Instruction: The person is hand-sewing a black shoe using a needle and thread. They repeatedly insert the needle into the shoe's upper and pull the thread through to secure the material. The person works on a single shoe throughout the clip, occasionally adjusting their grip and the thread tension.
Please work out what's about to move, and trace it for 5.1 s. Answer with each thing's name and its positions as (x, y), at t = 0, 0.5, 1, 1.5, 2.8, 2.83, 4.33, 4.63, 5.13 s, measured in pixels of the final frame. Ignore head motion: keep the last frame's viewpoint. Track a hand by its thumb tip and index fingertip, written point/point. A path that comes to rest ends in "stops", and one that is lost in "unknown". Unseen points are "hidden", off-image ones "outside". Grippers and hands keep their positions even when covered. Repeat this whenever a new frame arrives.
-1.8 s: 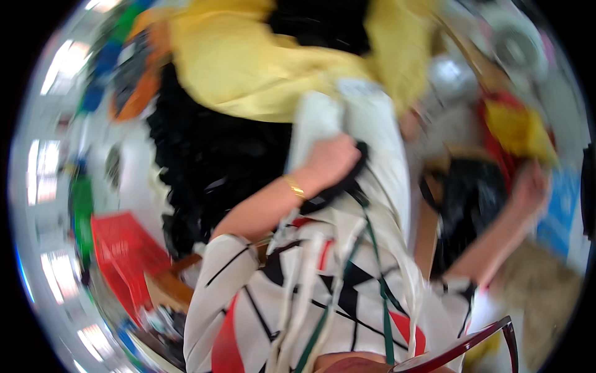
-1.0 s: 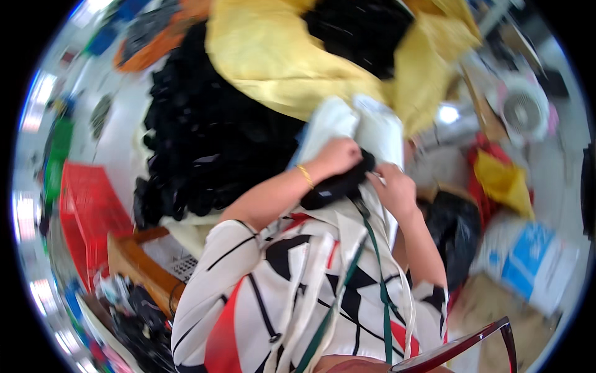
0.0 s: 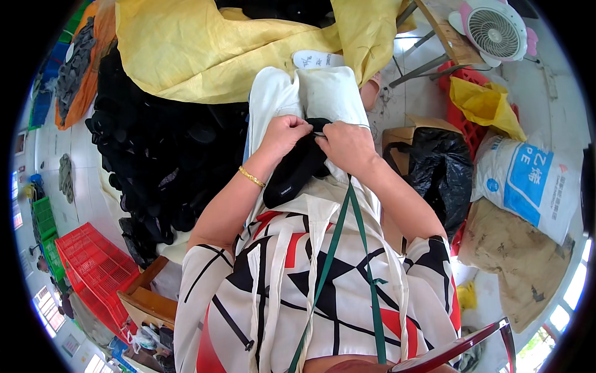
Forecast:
black fabric shoe: (297, 164) (297, 168) (302, 165) (303, 165) (307, 154) (312, 153) (288, 175) (287, 176) (309, 170)
needle with black thread: (317, 134) (313, 131) (325, 139) (337, 148) hidden hidden (318, 156) (321, 155) hidden
left hand: (312, 126)/(310, 129) (312, 130)/(311, 133) (324, 133)/(320, 131) (316, 141)/(314, 143) (319, 158)/(307, 153) (318, 160)/(308, 155) (312, 183)/(297, 185) (315, 184)/(300, 184) (307, 173)/(303, 183)
right hand: (320, 141)/(332, 141) (315, 136)/(326, 137) (336, 148)/(339, 139) (342, 149)/(344, 155) (448, 152)/(448, 149) (436, 147)/(434, 143) (316, 164)/(323, 166) (318, 162)/(321, 162) (334, 161)/(333, 142)

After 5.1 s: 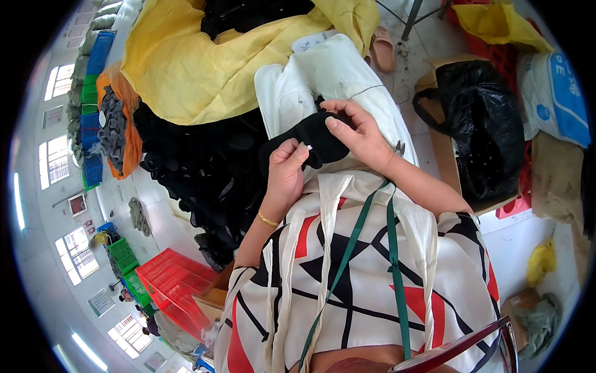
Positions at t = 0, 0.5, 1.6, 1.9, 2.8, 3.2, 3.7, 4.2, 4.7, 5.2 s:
small black bow: hidden hidden hidden hidden (301, 135) (304, 155) (307, 166) (314, 171) (315, 167) (303, 161)
needle with black thread: hidden hidden (339, 79) (336, 83) (314, 121) (317, 139) (312, 157) (316, 164) (323, 152) (309, 139)
left hand: (307, 143)/(306, 154) (317, 141)/(316, 145) (251, 127)/(246, 133) (302, 125)/(291, 129) (297, 144)/(295, 134) (299, 162)/(294, 148) (294, 167)/(297, 158) (310, 176)/(306, 163) (315, 175)/(309, 164) (313, 165)/(308, 159)
right hand: (328, 124)/(325, 107) (345, 119)/(351, 131) (344, 74)/(340, 84) (340, 85)/(337, 93) (310, 137)/(309, 129) (323, 137)/(319, 132) (326, 158)/(317, 154) (327, 165)/(319, 164) (318, 162)/(314, 153) (307, 157)/(308, 150)

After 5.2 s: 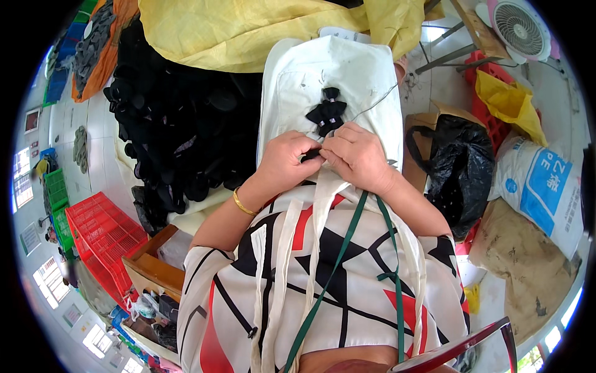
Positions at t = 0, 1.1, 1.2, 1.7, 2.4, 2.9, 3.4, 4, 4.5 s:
black fabric shoe: hidden hidden hidden hidden (277, 132) (297, 110) (288, 120) stops
small black bow: (315, 153) (328, 128) (336, 122) (337, 118) (391, 114) (357, 103) (331, 117) hidden hidden
needle with black thread: (335, 135) hidden hidden hidden (385, 131) (361, 114) (326, 118) (309, 112) (306, 116)
left hand: (320, 160)/(317, 152) (292, 136)/(292, 132) (256, 133)/(254, 132) (219, 169)/(215, 166) (305, 103)/(299, 92) (310, 126)/(303, 128) (281, 119)/(286, 120) (297, 109)/(294, 111) (297, 110)/(294, 112)
right hand: (326, 152)/(329, 146) (332, 132)/(331, 125) (336, 123)/(335, 119) (337, 120)/(337, 116) (401, 115)/(396, 116) (367, 109)/(360, 107) (328, 125)/(325, 118) (317, 121)/(315, 119) (315, 125)/(311, 124)

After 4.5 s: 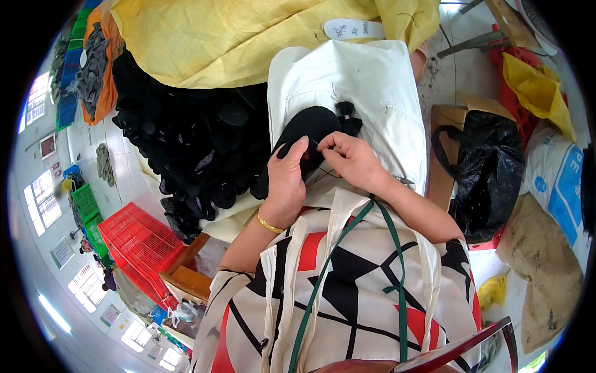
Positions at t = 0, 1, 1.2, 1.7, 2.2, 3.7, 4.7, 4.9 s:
black fabric shoe: (298, 147) (298, 149) (297, 150) (296, 151) (292, 156) (343, 121) (341, 115) (341, 115)
needle with black thread: (316, 143) (316, 146) (316, 146) (315, 146) (310, 135) (486, 148) (366, 141) (345, 149)
left hand: (304, 140)/(302, 139) (305, 141)/(304, 141) (304, 141)/(303, 141) (304, 140)/(303, 142) (315, 148)/(314, 145) (342, 119)/(335, 124) (332, 138)/(335, 140) (329, 136)/(333, 140)
right hand: (326, 153)/(322, 151) (324, 153)/(324, 149) (323, 154)/(322, 147) (324, 154)/(322, 147) (322, 139)/(323, 131) (506, 148)/(504, 150) (375, 149)/(371, 147) (357, 158)/(353, 153)

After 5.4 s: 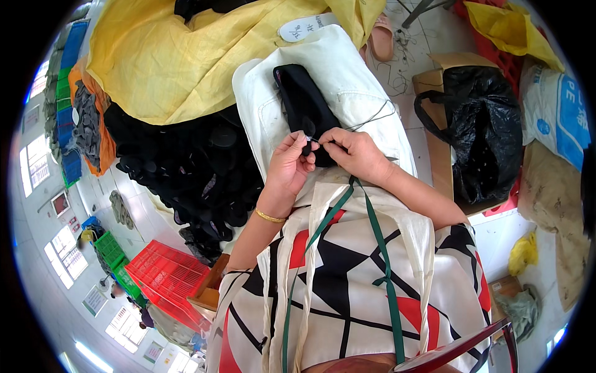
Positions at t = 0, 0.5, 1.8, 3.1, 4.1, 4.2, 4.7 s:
black fabric shoe: (306, 111) (306, 111) (306, 111) (301, 117) (301, 124) stops
small black bow: (308, 139) (308, 139) (329, 142) (308, 149) (311, 169) stops
needle with black thread: (316, 140) (315, 140) (333, 143) (314, 134) (490, 100) (511, 101) (312, 147)
left hand: (299, 134)/(304, 134) (299, 134)/(304, 134) (319, 143)/(321, 139) (307, 152)/(306, 148) (309, 171)/(306, 165) (309, 169)/(305, 164) (304, 171)/(303, 167)
right hand: (328, 147)/(324, 142) (328, 147)/(324, 142) (332, 147)/(332, 148) (316, 135)/(313, 135) (517, 82)/(516, 93) (533, 93)/(531, 105) (326, 148)/(322, 145)

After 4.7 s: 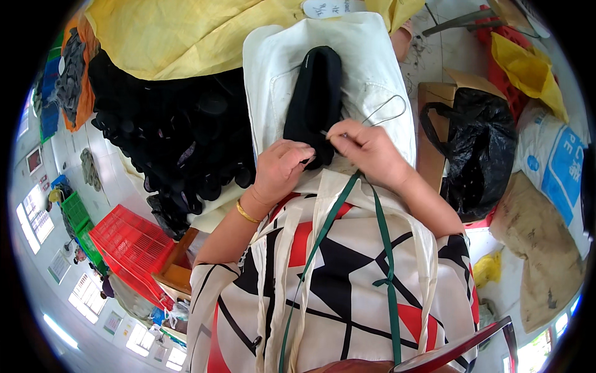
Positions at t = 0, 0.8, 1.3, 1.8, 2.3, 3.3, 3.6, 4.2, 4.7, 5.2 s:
needle with black thread: (325, 133) (322, 146) (319, 144) (309, 141) (312, 109) (313, 132) (317, 145) (316, 145) (314, 140) (305, 138)
left hand: (307, 157)/(309, 152) (303, 160)/(312, 154) (304, 161)/(313, 153) (309, 164)/(316, 153) (306, 157)/(311, 147) (308, 149)/(304, 141) (304, 149)/(302, 142) (303, 150)/(304, 143) (304, 149)/(303, 142) (304, 154)/(310, 146)
right hand: (341, 138)/(336, 134) (334, 150)/(328, 145) (328, 145)/(328, 139) (321, 132)/(323, 129) (309, 103)/(310, 113) (326, 136)/(325, 134) (328, 149)/(328, 146) (331, 152)/(327, 147) (323, 151)/(327, 146) (318, 137)/(319, 137)

